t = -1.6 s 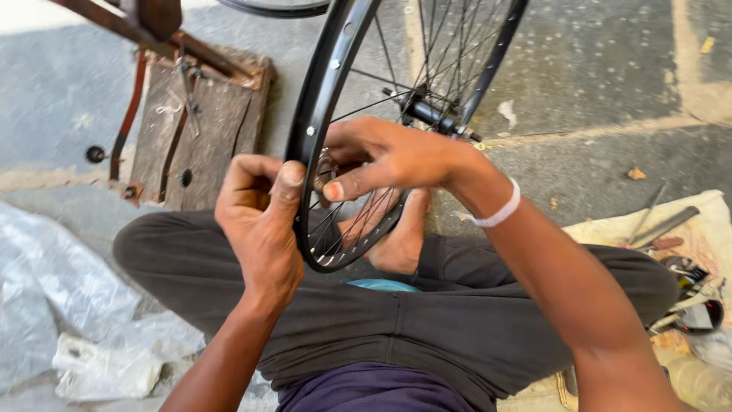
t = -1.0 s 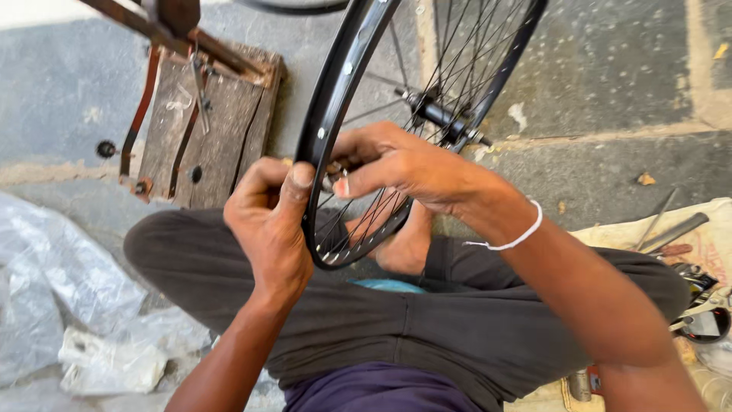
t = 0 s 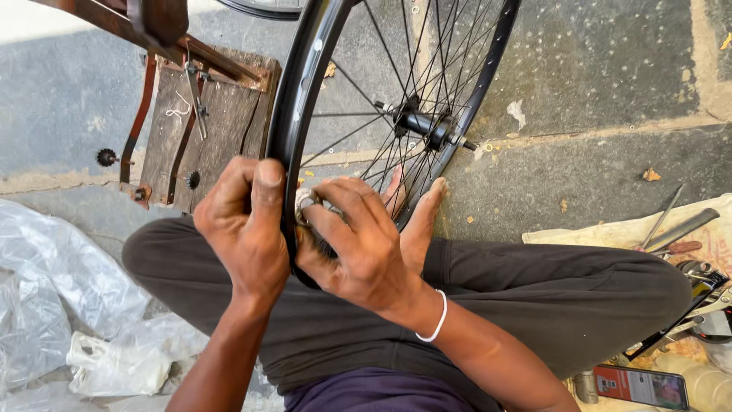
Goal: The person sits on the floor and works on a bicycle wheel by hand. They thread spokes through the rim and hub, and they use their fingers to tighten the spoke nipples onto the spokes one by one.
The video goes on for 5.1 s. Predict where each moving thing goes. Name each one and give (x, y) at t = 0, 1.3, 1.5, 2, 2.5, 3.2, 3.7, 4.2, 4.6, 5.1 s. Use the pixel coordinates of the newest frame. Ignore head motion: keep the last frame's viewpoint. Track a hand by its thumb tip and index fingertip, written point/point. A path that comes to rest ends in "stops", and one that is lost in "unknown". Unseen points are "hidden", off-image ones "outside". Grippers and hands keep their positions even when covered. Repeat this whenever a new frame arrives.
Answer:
black spoked bicycle wheel: (416, 121) (431, 127) (430, 127) (432, 127) (431, 131) (424, 137) stops
small round metal spoke wrench: (304, 205) (310, 163) (304, 169) (307, 172) (320, 172) (318, 171) (317, 170) (318, 164) (325, 172) (319, 162)
left hand: (272, 163)/(279, 189) (269, 156)/(275, 167) (272, 159)/(279, 159) (273, 162)/(279, 158) (286, 172)/(296, 163) (288, 166)/(299, 161) (289, 163)/(299, 154) (294, 159)/(305, 153) (295, 167)/(302, 152) (283, 162)/(297, 154)
right hand: (303, 232)/(314, 205) (325, 178)/(313, 154) (316, 176)/(313, 156) (314, 196)/(314, 166) (308, 180)/(326, 161) (306, 187)/(322, 163) (304, 186)/(320, 160) (312, 185)/(325, 169) (311, 178)/(327, 162) (307, 180)/(321, 164)

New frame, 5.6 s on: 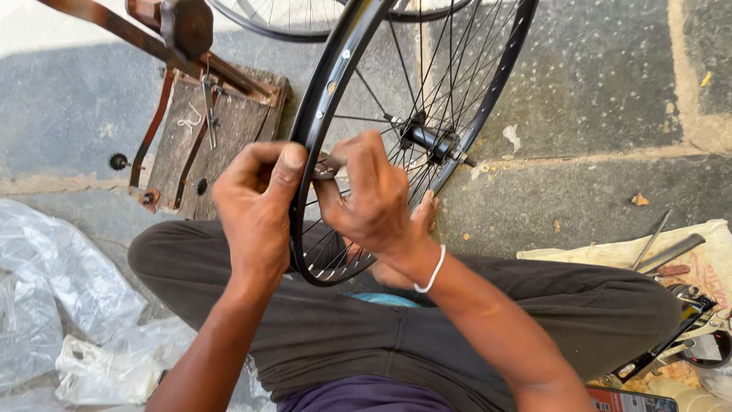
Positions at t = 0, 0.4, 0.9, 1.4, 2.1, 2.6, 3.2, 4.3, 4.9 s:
small round metal spoke wrench: (326, 167) (325, 161) (330, 160) (332, 150) (323, 175) (322, 176) (331, 182) (328, 172) (332, 170)
left hand: (298, 151)/(305, 155) (298, 151)/(306, 155) (299, 152)/(301, 151) (294, 145)/(297, 141) (292, 179)/(295, 186) (293, 173)/(296, 184) (295, 177)/(302, 175) (298, 164)/(313, 154) (297, 163)/(304, 158)
right hand: (318, 168)/(335, 156) (322, 170)/(333, 150) (324, 173)/(331, 144) (333, 160)/(336, 140) (335, 208)/(333, 158) (328, 166)/(326, 162) (325, 187)/(326, 155) (326, 183)/(342, 166) (336, 181)/(335, 150)

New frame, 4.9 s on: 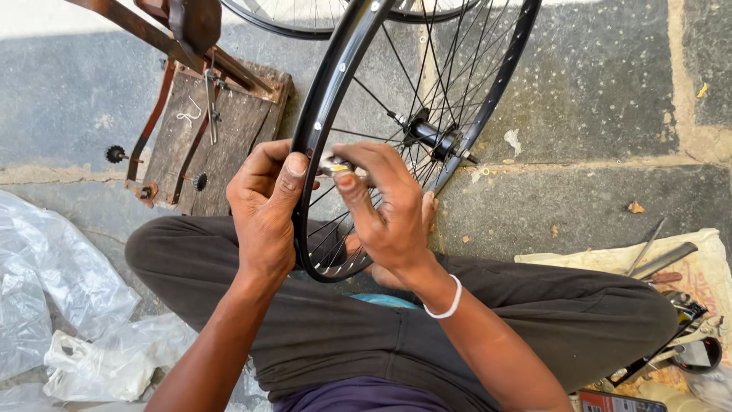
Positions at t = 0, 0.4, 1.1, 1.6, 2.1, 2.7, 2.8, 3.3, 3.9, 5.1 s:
black spoked bicycle wheel: (426, 134) (425, 135) (424, 133) (440, 139) (435, 140) (428, 141) (432, 139) (433, 138) (439, 137) (431, 126)
small round metal spoke wrench: (335, 166) (332, 173) (361, 154) (346, 177) (338, 165) (341, 164) (338, 163) (344, 162) (349, 157) (341, 186)
left hand: (300, 158)/(306, 152) (302, 166)/(309, 174) (305, 119)/(296, 160) (318, 163)/(316, 165) (320, 154)/(327, 152) (310, 149)/(310, 151) (313, 149)/(312, 157) (320, 154)/(329, 161) (323, 135)/(323, 153) (313, 182)/(319, 189)
right hand: (339, 177)/(338, 146) (323, 200)/(323, 145) (347, 176)/(367, 154) (335, 188)/(344, 163) (324, 175)/(345, 147) (341, 195)/(342, 148) (339, 200)/(331, 145) (325, 186)/(341, 158) (358, 164)/(360, 143) (348, 202)/(347, 168)

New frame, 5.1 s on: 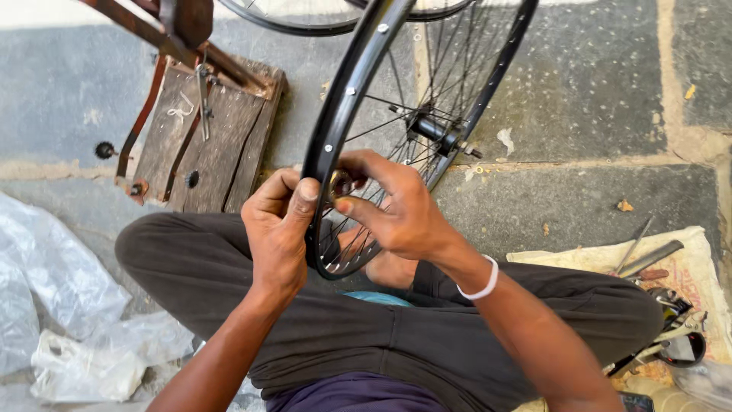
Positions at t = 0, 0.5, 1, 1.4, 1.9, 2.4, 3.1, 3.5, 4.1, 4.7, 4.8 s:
black spoked bicycle wheel: (428, 127) (429, 128) (431, 128) (437, 133) (430, 129) (433, 128) (413, 122) (406, 140) (405, 138) stops
small round metal spoke wrench: (339, 185) (336, 181) (362, 159) (330, 151) (331, 151) (334, 145) (382, 144) (342, 181) (349, 172) (356, 162) (341, 173)
left hand: (311, 181)/(317, 189) (311, 182)/(311, 192) (312, 139)/(316, 117) (304, 138)/(309, 148) (303, 142)/(314, 154) (311, 144)/(320, 148) (328, 118)/(336, 157) (318, 167)/(319, 174) (315, 156)/(315, 171) (314, 150)/(328, 150) (316, 152)/(331, 153)
right hand: (345, 202)/(345, 168) (333, 203)/(328, 170) (350, 179)/(364, 158) (338, 187)/(328, 121) (323, 176)/(333, 137) (327, 173)/(338, 129) (372, 162)/(395, 136) (349, 206)/(338, 156) (344, 160)/(342, 149) (334, 159)/(351, 126) (333, 169)/(351, 140)

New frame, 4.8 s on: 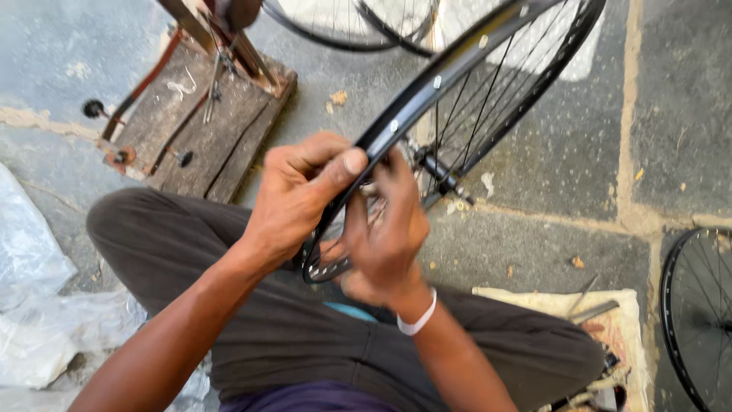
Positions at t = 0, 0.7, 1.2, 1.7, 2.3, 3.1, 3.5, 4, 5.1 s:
black spoked bicycle wheel: (437, 165) (446, 169) (446, 178) (439, 179) (443, 171) (438, 174) (434, 171) (435, 170) (438, 178)
small round metal spoke wrench: (371, 184) (396, 175) (395, 183) (377, 191) (361, 198) (366, 180) (351, 177) (355, 174) (363, 196)
left hand: (358, 161)/(366, 165) (375, 165)/(377, 162) (374, 166)/(372, 162) (369, 146)/(358, 171) (338, 184)/(331, 186) (339, 172)/(341, 171) (329, 167)/(334, 167) (336, 161)/(343, 161) (348, 178)/(344, 192)
right hand: (362, 179)/(389, 158) (376, 175)/(410, 157) (387, 198)/(397, 165) (361, 197)/(381, 183) (358, 220)/(358, 183) (345, 197)/(358, 195) (336, 189)/(351, 159) (340, 184)/(361, 166) (360, 204)/(361, 174)

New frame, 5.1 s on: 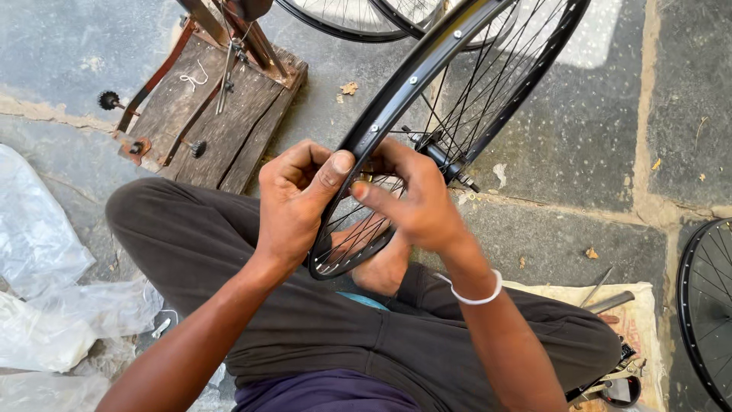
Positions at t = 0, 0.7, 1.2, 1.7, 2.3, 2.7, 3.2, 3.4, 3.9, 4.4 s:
small round metal spoke wrench: (363, 177) (359, 172) (399, 167) (340, 168) (352, 170) (353, 165) (356, 158) (356, 165) (400, 145) (356, 167)
left hand: (345, 159)/(342, 173) (340, 151)/(334, 149) (348, 132)/(328, 176) (315, 158)/(313, 165) (331, 161)/(329, 161) (336, 159)/(336, 159) (333, 153)/(333, 161) (331, 154)/(330, 155) (346, 95)/(344, 143) (330, 153)/(324, 170)
right hand: (359, 185)/(360, 154) (354, 165)/(371, 153) (388, 178)/(399, 159) (342, 199)/(335, 146) (344, 179)/(362, 161) (354, 167)/(362, 154) (349, 179)/(349, 130) (346, 161)/(354, 141) (381, 163)/(403, 147) (348, 191)/(342, 138)

